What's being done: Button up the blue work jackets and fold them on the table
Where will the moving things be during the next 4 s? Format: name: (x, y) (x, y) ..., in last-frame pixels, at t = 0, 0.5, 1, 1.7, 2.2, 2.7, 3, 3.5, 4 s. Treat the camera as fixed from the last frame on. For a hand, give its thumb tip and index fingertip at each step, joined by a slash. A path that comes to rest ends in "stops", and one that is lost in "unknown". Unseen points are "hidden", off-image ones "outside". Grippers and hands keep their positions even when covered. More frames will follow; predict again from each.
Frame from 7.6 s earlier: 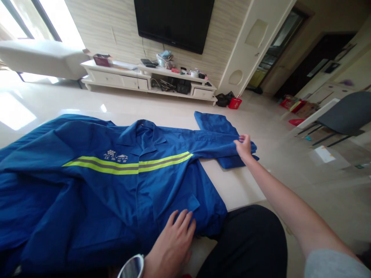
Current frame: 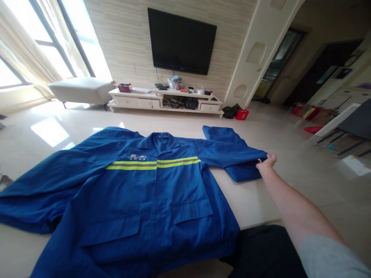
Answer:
blue work jacket with reflective stripes: (155, 192) (152, 198) (154, 201) (156, 200) (156, 199) (155, 199) stops
right hand: (263, 145)/(256, 146) (174, 140)/(172, 124) (188, 174)/(181, 165) (209, 163)/(206, 160) (218, 172)/(218, 163) (246, 192)/(246, 186) (235, 195)/(233, 188) (212, 188)/(202, 178) (201, 190)/(195, 183)

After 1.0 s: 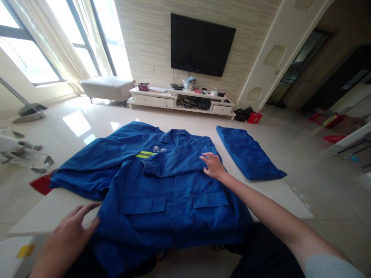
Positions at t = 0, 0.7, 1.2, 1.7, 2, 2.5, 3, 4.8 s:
left hand: (108, 209)/(113, 197) (136, 180)/(144, 179) (91, 158)/(92, 157) (93, 119)/(101, 123) (168, 156)/(170, 154) (146, 162)/(152, 160) (130, 158)/(134, 158) unknown
right hand: (206, 168)/(200, 159) (223, 160)/(221, 158) (234, 169)/(234, 161) (260, 189)/(260, 184) (250, 191)/(247, 185) (228, 183)/(218, 173) (216, 183)/(211, 177) (258, 222)/(258, 210)

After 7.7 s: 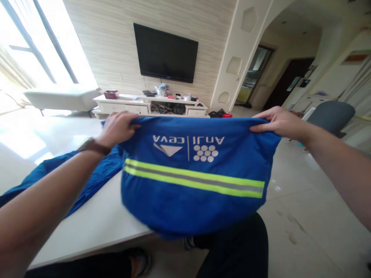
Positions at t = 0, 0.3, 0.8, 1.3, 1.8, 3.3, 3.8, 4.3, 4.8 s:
blue work jacket with reflective stripes: (191, 171) (241, 102) (216, 151) stops
blue work jacket with reflective stripes: (55, 170) (55, 170) (55, 170) (57, 186) (103, 195) hidden outside (76, 63) (128, 182)
left hand: (140, 126)/(138, 122) (173, 81)/(172, 84) (148, 167)/(150, 159) (101, 188)/(93, 180) (128, 205)/(136, 197) (54, 149)/(56, 151) unknown
right hand: (249, 130)/(246, 126) (275, 99)/(274, 88) (209, 174)/(208, 165) (206, 176)/(206, 170) (185, 188)/(176, 179) (196, 238)/(184, 225) unknown

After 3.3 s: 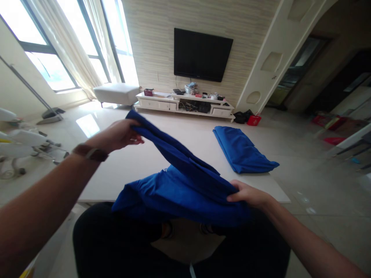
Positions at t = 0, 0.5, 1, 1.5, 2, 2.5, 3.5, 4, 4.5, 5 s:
blue work jacket with reflective stripes: (180, 185) (175, 99) (173, 73) (178, 157) (178, 176) (179, 164) (185, 171) (182, 169) (179, 164) (179, 168)

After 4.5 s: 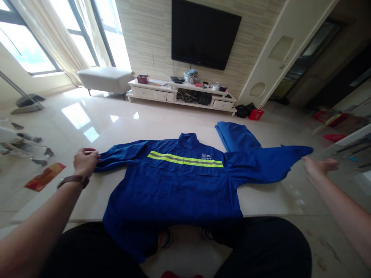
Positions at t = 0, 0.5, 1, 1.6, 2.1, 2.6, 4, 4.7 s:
blue work jacket with reflective stripes: (180, 189) (179, 185) (172, 176) (174, 159) (172, 159) (172, 160) (177, 162) (178, 161)
left hand: (103, 150)/(102, 149) (154, 183)/(157, 171) (151, 156)/(152, 148) (165, 170)/(165, 159) (147, 195)/(147, 192) (168, 194)/(168, 198) (189, 190)/(185, 197) (186, 186)/(180, 193)
right hand: (290, 149)/(302, 146) (210, 204)/(204, 184) (197, 169)/(193, 156) (183, 178)/(177, 170) (194, 195)/(189, 187) (185, 203)/(184, 193) (186, 185)/(189, 191) (187, 184)/(190, 184)

